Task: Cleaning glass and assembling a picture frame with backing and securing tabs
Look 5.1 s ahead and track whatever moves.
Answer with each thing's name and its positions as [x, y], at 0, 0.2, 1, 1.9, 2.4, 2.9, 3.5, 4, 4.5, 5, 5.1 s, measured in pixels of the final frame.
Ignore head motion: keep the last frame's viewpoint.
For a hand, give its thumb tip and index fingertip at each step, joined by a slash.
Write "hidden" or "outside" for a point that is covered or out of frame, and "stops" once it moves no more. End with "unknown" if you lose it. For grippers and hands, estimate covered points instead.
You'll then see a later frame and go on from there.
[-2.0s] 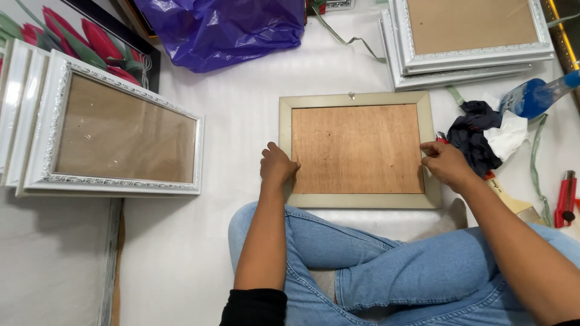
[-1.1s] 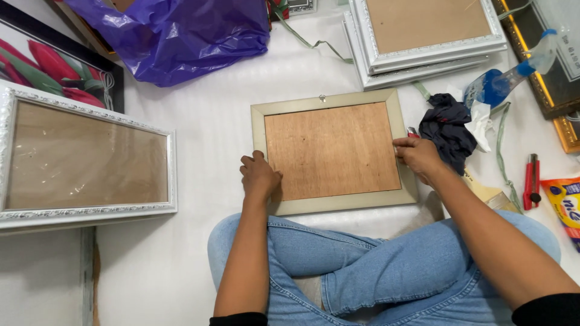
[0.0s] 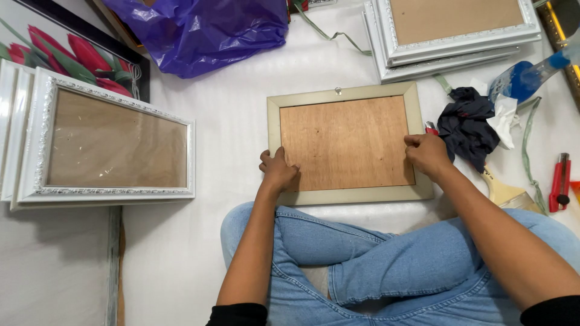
red utility knife: [431, 130] [431, 130] [431, 130] [431, 130] [431, 130] [431, 130] [431, 130] [431, 130] [426, 144] [372, 144] [322, 169]
left hand: [298, 168]/[282, 150] [299, 170]/[282, 151] [342, 189]/[336, 160] [342, 191]/[335, 159] [344, 190]/[335, 160] [342, 188]/[334, 160] [323, 174]/[318, 149] [294, 190]/[270, 147] [292, 186]/[266, 141] stops
right hand: [411, 151]/[405, 140] [412, 150]/[404, 140] [405, 182]/[404, 181] [405, 186]/[402, 171] [403, 186]/[402, 168] [403, 186]/[402, 167] [397, 185]/[397, 167] [331, 193]/[328, 185] [430, 148]/[440, 144] [380, 140]/[381, 132] [343, 158]/[346, 161]

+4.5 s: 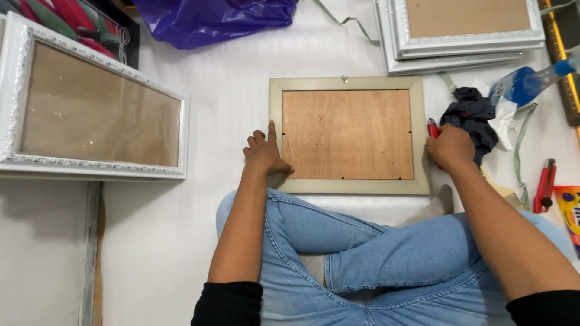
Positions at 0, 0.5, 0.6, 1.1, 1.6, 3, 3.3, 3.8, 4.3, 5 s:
red utility knife: [434, 134] [392, 127] [349, 149] [317, 162] [313, 152] [304, 140] [307, 141] [370, 141] [383, 98] [362, 85]
left hand: [292, 171]/[268, 123] [290, 169]/[264, 121] [290, 168]/[265, 121] [288, 167]/[265, 121] [287, 165]/[265, 120] [292, 152]/[266, 114] [291, 154]/[266, 117] [328, 139]/[309, 106] [362, 141]/[350, 111] [362, 142]/[350, 111]
right hand: [432, 141]/[441, 138] [388, 128]/[388, 121] [350, 143]/[350, 147] [304, 173]/[303, 167] [302, 171]/[304, 169] [298, 173]/[305, 168] [300, 174]/[303, 168] [354, 134]/[364, 133] [372, 98]/[373, 97] [364, 101]/[357, 96]

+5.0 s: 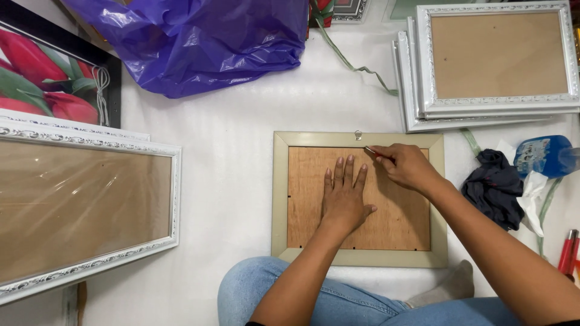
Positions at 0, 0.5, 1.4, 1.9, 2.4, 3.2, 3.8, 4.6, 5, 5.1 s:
red utility knife: [384, 157] [379, 155] [374, 157] [324, 155] [315, 152] [343, 167] [455, 157] [449, 155] [442, 158] [441, 157]
left hand: [375, 206]/[362, 166] [374, 204]/[363, 164] [372, 207]/[363, 163] [287, 157]/[263, 150] [292, 160]/[270, 154] [298, 158]/[269, 142] [372, 216]/[373, 172] stops
right hand: [379, 159]/[371, 149] [378, 161]/[369, 150] [373, 164]/[366, 154] [333, 152]/[326, 142] [324, 152]/[318, 145] [345, 166]/[342, 153] [435, 162]/[426, 150] [430, 169]/[415, 156] [425, 172]/[415, 156] [424, 172]/[415, 157]

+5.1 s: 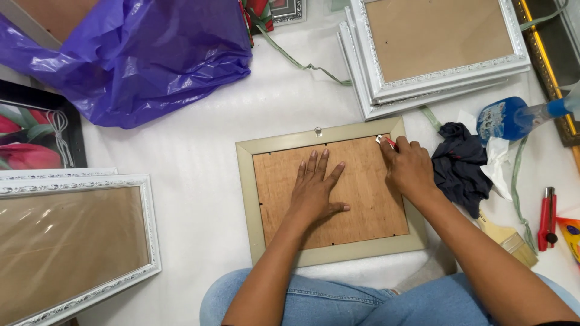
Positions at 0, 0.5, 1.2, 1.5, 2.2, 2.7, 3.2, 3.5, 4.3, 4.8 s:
red utility knife: [391, 145] [419, 218] [412, 211] [436, 186] [455, 214] stops
dark cloth: [459, 166] [459, 166] [459, 166] [459, 166] [460, 156] [488, 143] [476, 190] [473, 185] [385, 160] [289, 147]
left hand: [349, 208]/[342, 164] [347, 195]/[331, 155] [280, 158]/[264, 141] [254, 163]/[224, 152] [264, 168]/[242, 171] [265, 168]/[241, 170] [263, 172]/[242, 170] [264, 170]/[242, 170] [259, 173]/[236, 150] [261, 170]/[238, 147]
right hand: [392, 158]/[382, 144] [414, 204]/[414, 187] [406, 202]/[415, 181] [436, 188]/[443, 174] [497, 161]/[506, 136] [516, 163]/[528, 147] [513, 157]/[521, 146] [493, 163]/[530, 154] [352, 165]/[364, 140] [275, 167]/[261, 147]

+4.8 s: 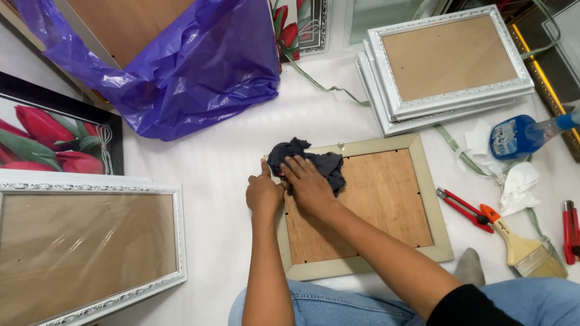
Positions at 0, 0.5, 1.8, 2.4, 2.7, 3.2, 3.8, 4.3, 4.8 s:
dark cloth: [308, 165] [403, 156] [384, 232] [358, 214] [434, 223] [545, 222] [518, 209] stops
paintbrush with orange-tipped handle: [518, 246] [518, 246] [518, 246] [518, 246] [518, 246] [518, 246] [523, 251] [521, 251] outside
left hand: [284, 184]/[263, 164] [286, 185]/[265, 165] [356, 208]/[361, 188] [342, 198]/[345, 191] [309, 182]/[286, 165] [292, 178]/[264, 162] [292, 179]/[263, 162] [291, 180]/[260, 162] [291, 181]/[258, 164]
right hand: [296, 183]/[283, 164] [395, 172]/[390, 149] [400, 187]/[386, 190] [377, 211]/[377, 201] [430, 194]/[425, 184] outside [508, 231]/[512, 233] [499, 233]/[509, 230] [573, 183]/outside

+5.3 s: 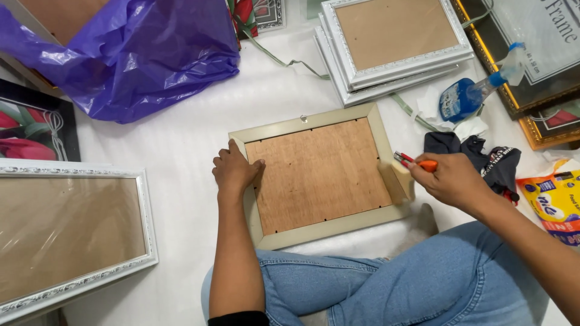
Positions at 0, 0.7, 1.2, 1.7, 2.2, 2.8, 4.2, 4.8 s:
paintbrush with orange-tipped handle: hidden [329, 217] [241, 202] [224, 149] [241, 107] [300, 96] [299, 175] [273, 199]
left hand: [261, 163]/[230, 145] [260, 161]/[227, 145] [232, 159]/[213, 155] [224, 159]/[213, 152] [250, 162]/[231, 156] [253, 162]/[232, 156] stops
right hand: [415, 165]/[418, 165] [365, 225]/[367, 221] [269, 198]/[272, 197] [250, 146]/[253, 146] [263, 98]/[267, 102] [364, 83]/[370, 92] [424, 192]/[428, 188] [403, 209]/[403, 203]

